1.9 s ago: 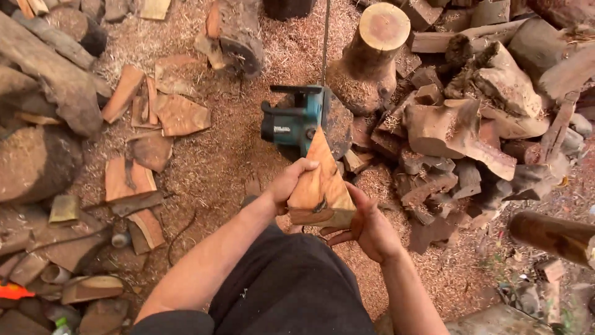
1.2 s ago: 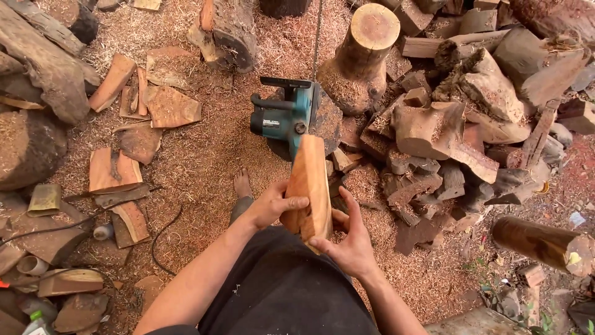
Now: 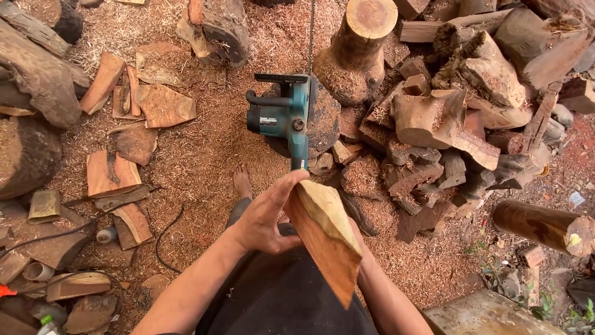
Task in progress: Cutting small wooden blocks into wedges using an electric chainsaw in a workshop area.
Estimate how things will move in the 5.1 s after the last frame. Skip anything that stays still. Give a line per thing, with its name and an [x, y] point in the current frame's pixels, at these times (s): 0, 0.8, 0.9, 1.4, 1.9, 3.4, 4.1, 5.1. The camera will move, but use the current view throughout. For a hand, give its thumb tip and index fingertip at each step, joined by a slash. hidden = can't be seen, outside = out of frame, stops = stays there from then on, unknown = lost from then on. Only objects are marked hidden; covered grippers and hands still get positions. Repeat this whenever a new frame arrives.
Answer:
wedge-shaped wooden block: [327, 234] [310, 205] [304, 192] [333, 180] [350, 141] [333, 128] stops
teal electric chainsaw: [286, 112] [286, 112] [286, 112] [286, 112] [302, 109] [333, 194] [323, 195] [321, 190]
left hand: [308, 237]/[296, 176] [300, 231]/[301, 186] [298, 231]/[299, 190] [319, 188]/[322, 199] [305, 121]/[286, 106] [350, 198]/[324, 203] [351, 203]/[328, 189] [344, 200]/[324, 190]
right hand: [334, 203]/[320, 199] [337, 216]/[319, 209] [343, 218]/[323, 223] [379, 196]/[347, 184] [357, 165]/[359, 153] [375, 208]/[370, 206] [314, 240]/[321, 240] [315, 238]/[321, 236]

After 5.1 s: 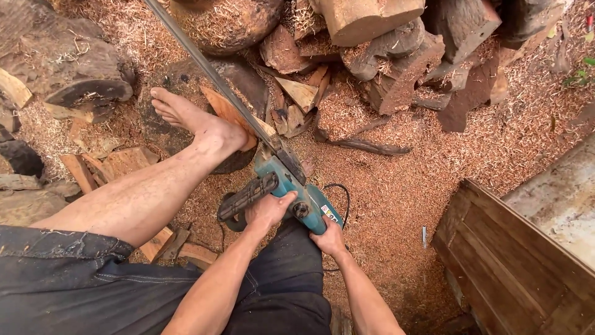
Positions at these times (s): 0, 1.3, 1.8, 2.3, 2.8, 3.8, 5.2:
left hand: [293, 207]/[274, 197] [301, 188]/[283, 205] [299, 187]/[286, 202] [307, 190]/[293, 192] [303, 189]/[293, 197] [303, 189]/[286, 201] [301, 195]/[287, 194]

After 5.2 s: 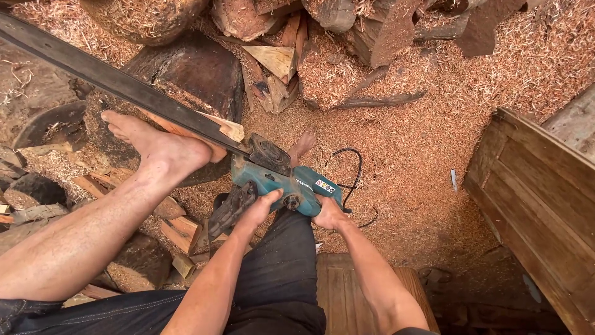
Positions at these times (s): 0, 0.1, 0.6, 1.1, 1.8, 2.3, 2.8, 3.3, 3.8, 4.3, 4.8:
teal electric chainsaw: [267, 182] [267, 182] [267, 181] [267, 181] [267, 179] [268, 178] [268, 177] [268, 177] [267, 174] [278, 188] [260, 250]
left hand: [289, 198]/[277, 193] [290, 198]/[275, 192] [291, 196]/[273, 190] [292, 192]/[273, 188] [290, 190]/[275, 186] [289, 191]/[273, 186] [289, 189]/[270, 184] [290, 190]/[269, 187] [284, 181]/[269, 188] [293, 208]/[278, 202] [272, 271]/[271, 270]
right hand: [311, 219]/[309, 212] [310, 219]/[307, 212] [311, 218]/[307, 211] [311, 215]/[307, 207] [311, 213]/[305, 203] [310, 211]/[306, 202] [310, 209]/[306, 200] [310, 206]/[306, 199] [307, 203]/[304, 196] [321, 229]/[323, 201] [236, 179]/[256, 131]

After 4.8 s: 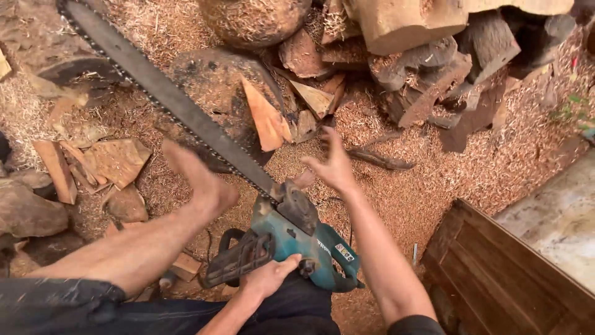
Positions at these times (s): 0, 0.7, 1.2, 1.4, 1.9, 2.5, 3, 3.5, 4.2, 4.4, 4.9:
wedge-shaped wooden block: [267, 117] [245, 118] [221, 136] [222, 135] [273, 118] [272, 119] [269, 108] [279, 119] [271, 145] [266, 173] [235, 251]
teal electric chainsaw: [286, 237] [193, 240] [169, 224] [174, 224] [198, 227] [241, 222] [245, 205] [206, 144] [202, 149] stops
left hand: [302, 255]/[285, 265] [185, 247]/[191, 262] [156, 237]/[159, 256] [165, 234]/[163, 255] [190, 233]/[193, 250] [241, 233]/[234, 245] [246, 207]/[232, 218] [205, 146]/[195, 159] [217, 168]/[212, 150] [238, 150]/[253, 139] [211, 253]/[244, 211]
right hand: [301, 157]/[326, 125] [258, 128]/[262, 117] [240, 143]/[259, 123] [214, 178]/[233, 139] [285, 130]/[292, 114] [282, 140]/[292, 128] [258, 148]/[283, 105] [301, 112]/[284, 111] [298, 137]/[277, 137] [303, 163]/[268, 155] [277, 313]/[274, 270]

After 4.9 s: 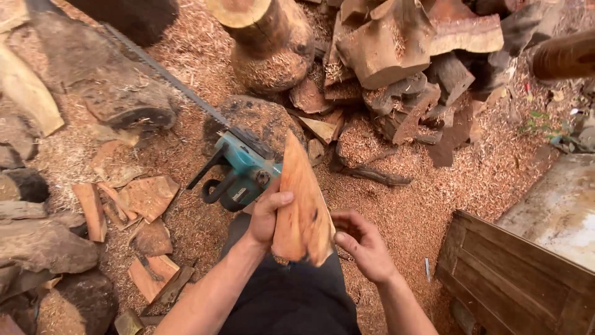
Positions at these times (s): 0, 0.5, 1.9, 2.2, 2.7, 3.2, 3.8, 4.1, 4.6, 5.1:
wedge-shaped wooden block: [300, 205] [330, 249] [241, 272] [250, 289] [275, 325] outside outside outside outside [296, 319]
left hand: [292, 196]/[305, 178] [319, 234]/[324, 205] [217, 247]/[241, 225] [217, 332]/[243, 262] [258, 312]/[272, 305] outside outside outside outside [260, 327]/[275, 330]
right hand: [335, 238]/[325, 220] [333, 285]/[347, 241] [248, 323]/[264, 271] [283, 307]/[247, 281] outside outside outside outside outside outside/[353, 288]

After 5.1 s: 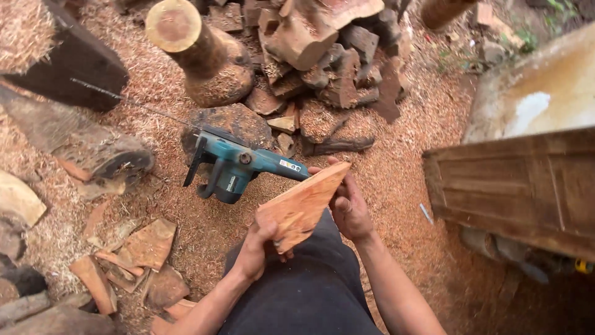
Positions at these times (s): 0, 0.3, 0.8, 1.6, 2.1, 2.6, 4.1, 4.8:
wedge-shaped wooden block: [300, 207] [326, 171] [336, 159] [315, 181] [301, 193] [282, 212] [328, 211] [298, 183]
left hand: [276, 224]/[291, 233] [314, 221]/[321, 204] [328, 192]/[336, 212] [306, 190]/[291, 166] [282, 222]/[274, 181] [258, 235]/[257, 195] [300, 224]/[299, 183] [279, 176]/[299, 180]
right hand: [339, 200]/[329, 161] [344, 136]/[311, 137] [336, 118]/[310, 136] [326, 159]/[304, 163] [324, 181]/[297, 174] [307, 201]/[285, 189] [362, 227]/[373, 196] [317, 178]/[315, 168]

